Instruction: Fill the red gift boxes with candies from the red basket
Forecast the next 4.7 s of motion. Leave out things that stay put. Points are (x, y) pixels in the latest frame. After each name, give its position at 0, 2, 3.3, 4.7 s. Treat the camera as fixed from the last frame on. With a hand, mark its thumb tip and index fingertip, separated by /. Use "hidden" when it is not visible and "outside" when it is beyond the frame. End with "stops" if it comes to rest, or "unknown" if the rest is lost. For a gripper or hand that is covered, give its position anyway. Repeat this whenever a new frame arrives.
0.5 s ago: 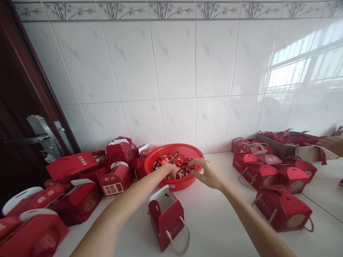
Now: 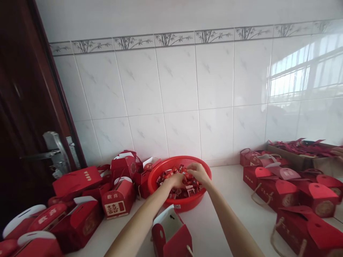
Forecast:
left hand: (186, 188)/(186, 187) (178, 192)/(178, 188) (176, 200)/(179, 197) (192, 174)/(191, 176)
right hand: (189, 170)/(187, 170) (188, 176)/(189, 179) (189, 171)/(190, 170) (189, 168)/(191, 169)

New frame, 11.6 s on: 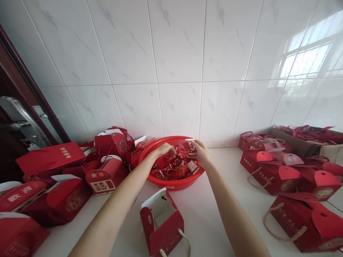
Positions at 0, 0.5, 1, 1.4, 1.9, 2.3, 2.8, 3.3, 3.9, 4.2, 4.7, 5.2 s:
left hand: (173, 150)/(175, 155) (175, 161)/(177, 159) (171, 144)/(175, 144) (171, 147)/(177, 148) (176, 159)/(181, 158) (172, 163)/(181, 153) (175, 160)/(178, 162) (177, 161)/(181, 164) (179, 163)/(190, 161) (177, 167)/(180, 153) (177, 163)/(182, 152) (174, 162)/(184, 158)

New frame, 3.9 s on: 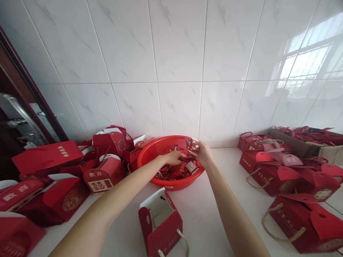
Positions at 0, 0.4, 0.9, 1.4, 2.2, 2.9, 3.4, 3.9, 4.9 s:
left hand: (178, 162)/(189, 161) (176, 167)/(179, 153) (176, 163)/(181, 152) (173, 162)/(184, 158) (174, 146)/(177, 146) (181, 146)/(178, 144) (180, 158)/(182, 158) (173, 167)/(176, 166) (175, 151)/(174, 151)

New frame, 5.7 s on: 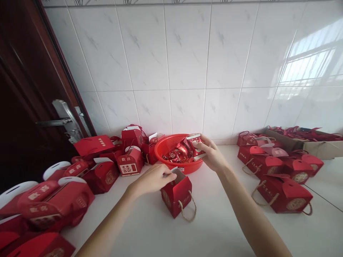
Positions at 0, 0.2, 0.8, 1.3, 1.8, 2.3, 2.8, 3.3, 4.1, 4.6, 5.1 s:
red gift box with rope handles: (176, 193) (179, 189) (192, 182) (192, 181) (192, 182) (191, 182) (192, 182) (191, 182) (190, 191) (193, 192) (197, 194)
handful of red wrapped candies: (191, 148) (186, 150) (193, 159) (190, 164) (190, 166) (188, 163) (192, 171) hidden hidden hidden hidden
left hand: (177, 174)/(171, 184) (180, 172)/(179, 176) (181, 180)/(191, 167) (180, 180)/(191, 162) (180, 179)/(190, 164) (180, 178)/(189, 167) (178, 178)/(188, 163) (181, 176)/(188, 162) (188, 179)/(189, 171) (186, 187)/(191, 177) (191, 187)/(191, 187)
right hand: (192, 142)/(189, 139) (189, 146)/(185, 142) (191, 157)/(190, 155) (192, 166)/(196, 166) (190, 169)/(187, 171) (187, 163)/(185, 159) (195, 174)/(188, 169) (191, 177)/(188, 176) (201, 176)/(199, 170) (205, 173)/(202, 176) (205, 174)/(198, 176)

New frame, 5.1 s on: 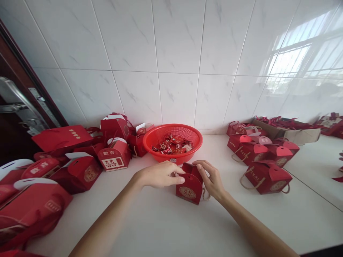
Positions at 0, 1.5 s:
left hand: (185, 180)/(184, 179) (185, 178)/(185, 168)
right hand: (198, 165)/(191, 167) (212, 160)/(204, 154)

